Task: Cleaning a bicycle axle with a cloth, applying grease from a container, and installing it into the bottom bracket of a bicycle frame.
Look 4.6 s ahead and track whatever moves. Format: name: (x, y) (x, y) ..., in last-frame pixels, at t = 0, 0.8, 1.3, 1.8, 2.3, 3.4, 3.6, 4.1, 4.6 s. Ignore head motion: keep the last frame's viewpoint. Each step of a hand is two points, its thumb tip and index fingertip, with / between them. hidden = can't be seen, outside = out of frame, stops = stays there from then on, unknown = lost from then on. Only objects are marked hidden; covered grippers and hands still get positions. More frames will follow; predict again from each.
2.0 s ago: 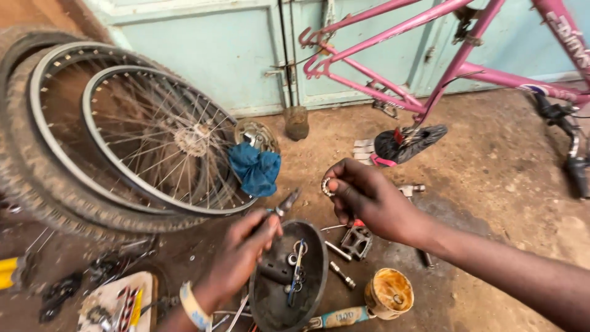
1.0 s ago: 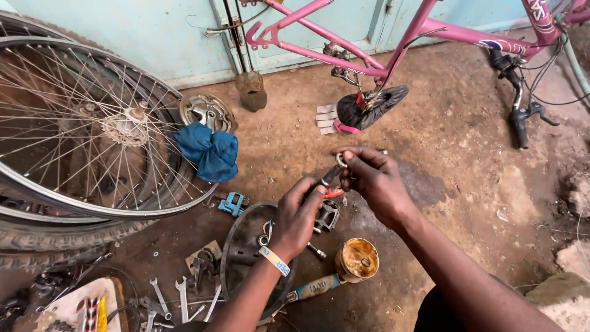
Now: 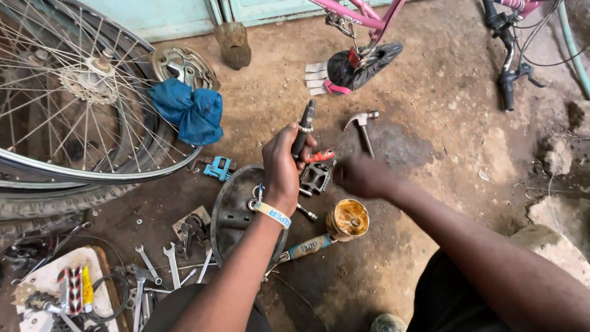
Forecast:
dark metal bottom bracket axle: (302, 132) (301, 113) (345, 171) (342, 203) (366, 214) (376, 225) (380, 228) (382, 229) (375, 217)
small ball bearing ring: (305, 127) (303, 112) (350, 166) (344, 201) (369, 213) (378, 225) (382, 228) (384, 230) (378, 216)
open tub of orange grease: (348, 219) (339, 221) (355, 230) (366, 225) (373, 236) (378, 241) (379, 243) (381, 244) (381, 237)
left hand: (295, 125)/(315, 145) (294, 104)/(313, 132) (367, 202)/(350, 192) (351, 237)/(339, 212) (355, 237)/(358, 222) (360, 236)/(370, 229) (362, 233)/(376, 229) (365, 237)/(374, 232) (360, 236)/(368, 220)
right hand: (335, 184)/(334, 179) (349, 251)/(338, 196) (375, 242)/(352, 203) (383, 257)/(378, 233) (378, 260)/(374, 241) (377, 271)/(376, 252) (374, 266)/(379, 257) (375, 274)/(378, 254) (384, 270)/(387, 254)

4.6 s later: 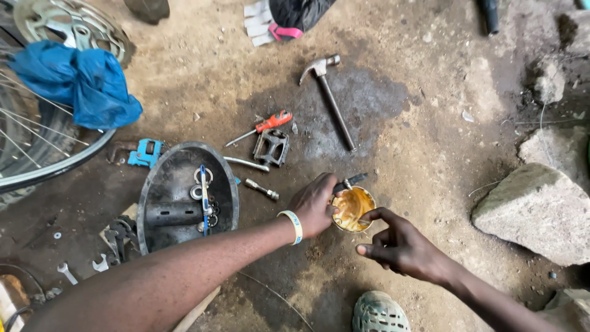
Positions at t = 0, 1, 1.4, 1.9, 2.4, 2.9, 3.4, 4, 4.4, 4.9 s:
dark metal bottom bracket axle: (344, 185) (335, 175) (342, 181) (335, 188) (344, 182) (349, 190) (340, 183) (338, 186) (346, 185) (336, 180)
small ball bearing ring: (348, 184) (340, 166) (346, 173) (340, 176) (349, 169) (356, 176) (344, 170) (342, 176) (351, 172) (339, 168)
left hand: (329, 211)/(336, 190) (324, 158)/(341, 203) (334, 158)/(346, 208) (321, 156)/(342, 220) (335, 168)/(356, 209) (337, 168)/(356, 222) (325, 164)/(346, 216) (327, 171)/(342, 209) (337, 168)/(352, 200) (330, 170)/(340, 197)
right hand: (357, 251)/(360, 229) (350, 260)/(371, 168) (352, 276)/(378, 184) (352, 273)/(379, 187) (371, 250)/(365, 170) (396, 285)/(406, 173) (381, 302)/(385, 209) (389, 279)/(366, 181) (486, 279)/(377, 169) (417, 268)/(389, 164)

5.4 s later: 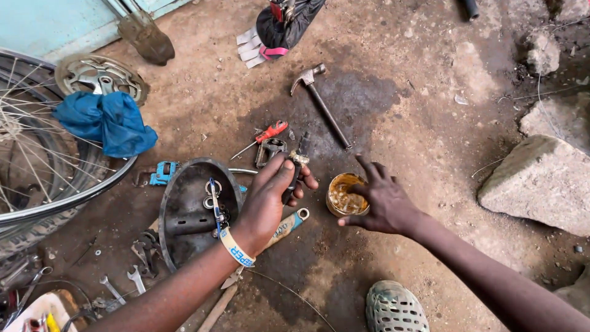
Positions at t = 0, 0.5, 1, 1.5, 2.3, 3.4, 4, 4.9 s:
dark metal bottom bracket axle: (294, 170) (302, 166) (301, 178) (302, 178) (301, 178) (302, 168) (326, 119) (337, 22)
small ball bearing ring: (298, 159) (305, 155) (306, 167) (306, 164) (304, 161) (303, 153) (327, 98) outside
left hand: (290, 164)/(307, 176) (297, 160)/(312, 172) (296, 172)/(313, 183) (297, 169)/(317, 186) (294, 172)/(313, 184) (306, 170)/(308, 175) (323, 116)/(341, 117) (336, 8)/(362, 16)
right hand: (333, 227)/(349, 196) (317, 207)/(336, 196) (333, 214)/(348, 192) (313, 241)/(319, 168) (306, 242)/(315, 179) (309, 222)/(325, 160) (377, 162)/(357, 97) (372, 88)/outside

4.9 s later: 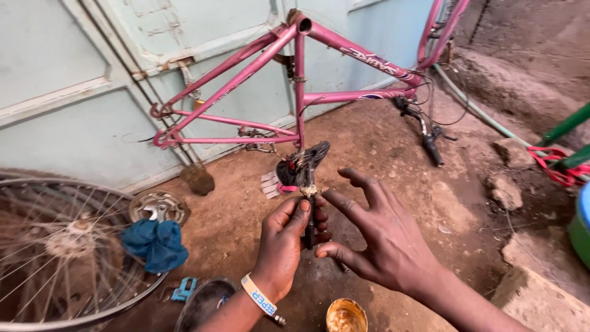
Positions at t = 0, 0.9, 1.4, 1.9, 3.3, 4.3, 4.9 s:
dark metal bottom bracket axle: (310, 208) (262, 177) (248, 168) (302, 71) (320, 23) (315, 21) (314, 20)
small ball bearing ring: (309, 190) (257, 161) (244, 151) (292, 54) (315, 14) hidden hidden
left hand: (308, 203)/(324, 205) (254, 174)/(277, 171) (242, 164)/(255, 168) (295, 64)/(307, 61) (305, 51)/outside (309, 57)/(293, 1) (306, 60)/(293, 2)
right hand: (319, 254)/(325, 196) (264, 213)/(258, 160) (235, 208)/(239, 151) (308, 91)/(323, 82) (329, 30)/(346, 30) (320, 23)/(335, 23) (321, 25)/(334, 24)

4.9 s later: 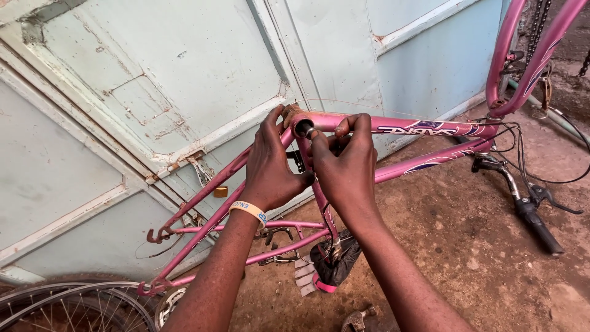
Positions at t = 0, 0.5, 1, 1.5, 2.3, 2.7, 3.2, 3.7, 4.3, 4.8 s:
dark metal bottom bracket axle: (309, 131) (307, 130) (309, 131) (309, 134) (310, 136) (311, 135) (322, 149) (358, 205) (292, 291) (261, 305)
small ball bearing ring: hidden hidden hidden hidden hidden hidden (310, 138) (356, 181) (300, 272) (258, 285)
left hand: (309, 175)/(280, 105) (313, 174)/(281, 107) (309, 175)/(282, 108) (308, 174)/(279, 110) (273, 115)/(287, 108) (274, 114)/(287, 107) (268, 112)/(271, 103) (275, 151)/(264, 135) (251, 324)/(256, 300) (256, 328)/(249, 303)
right hand: (320, 135)/(339, 132) (313, 134)/(332, 131) (315, 135)/(334, 132) (314, 138)/(333, 136) (316, 135)/(338, 133) (318, 135)/(339, 133) (352, 164)/(379, 165) (367, 246)/(388, 256) (282, 323)/(305, 328) outside

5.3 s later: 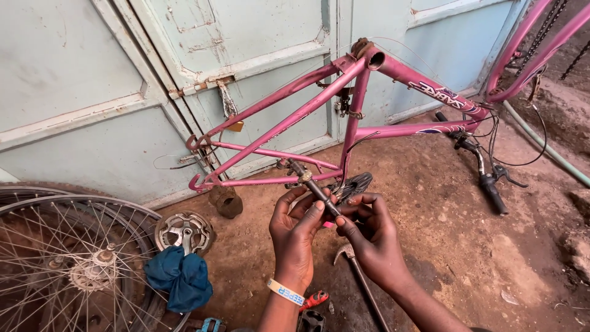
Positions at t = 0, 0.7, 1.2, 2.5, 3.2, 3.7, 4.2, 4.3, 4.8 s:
dark metal bottom bracket axle: (316, 190) (309, 196) (310, 198) (426, 99) (403, 73) (403, 66) (403, 92) (400, 104) (386, 159)
small ball bearing ring: (305, 176) (291, 190) (300, 191) (420, 83) (396, 61) (396, 55) (396, 76) (394, 88) (380, 144)
left hand: (323, 205)/(309, 190) (321, 203)/(304, 193) (325, 205)/(288, 191) (353, 44)/(341, 14) (350, 50)/(347, 37) (348, 51)/(345, 41) (353, 43)/(346, 39) (351, 46)/(347, 38) (339, 96)/(339, 65)
right hand: (339, 221)/(351, 206) (331, 230)/(347, 209) (330, 227)/(341, 214) (438, 122)/(458, 126) (415, 89)/(431, 95) (416, 78)/(431, 84) (420, 123)/(428, 128) (415, 139)/(423, 142) (399, 190)/(412, 198)

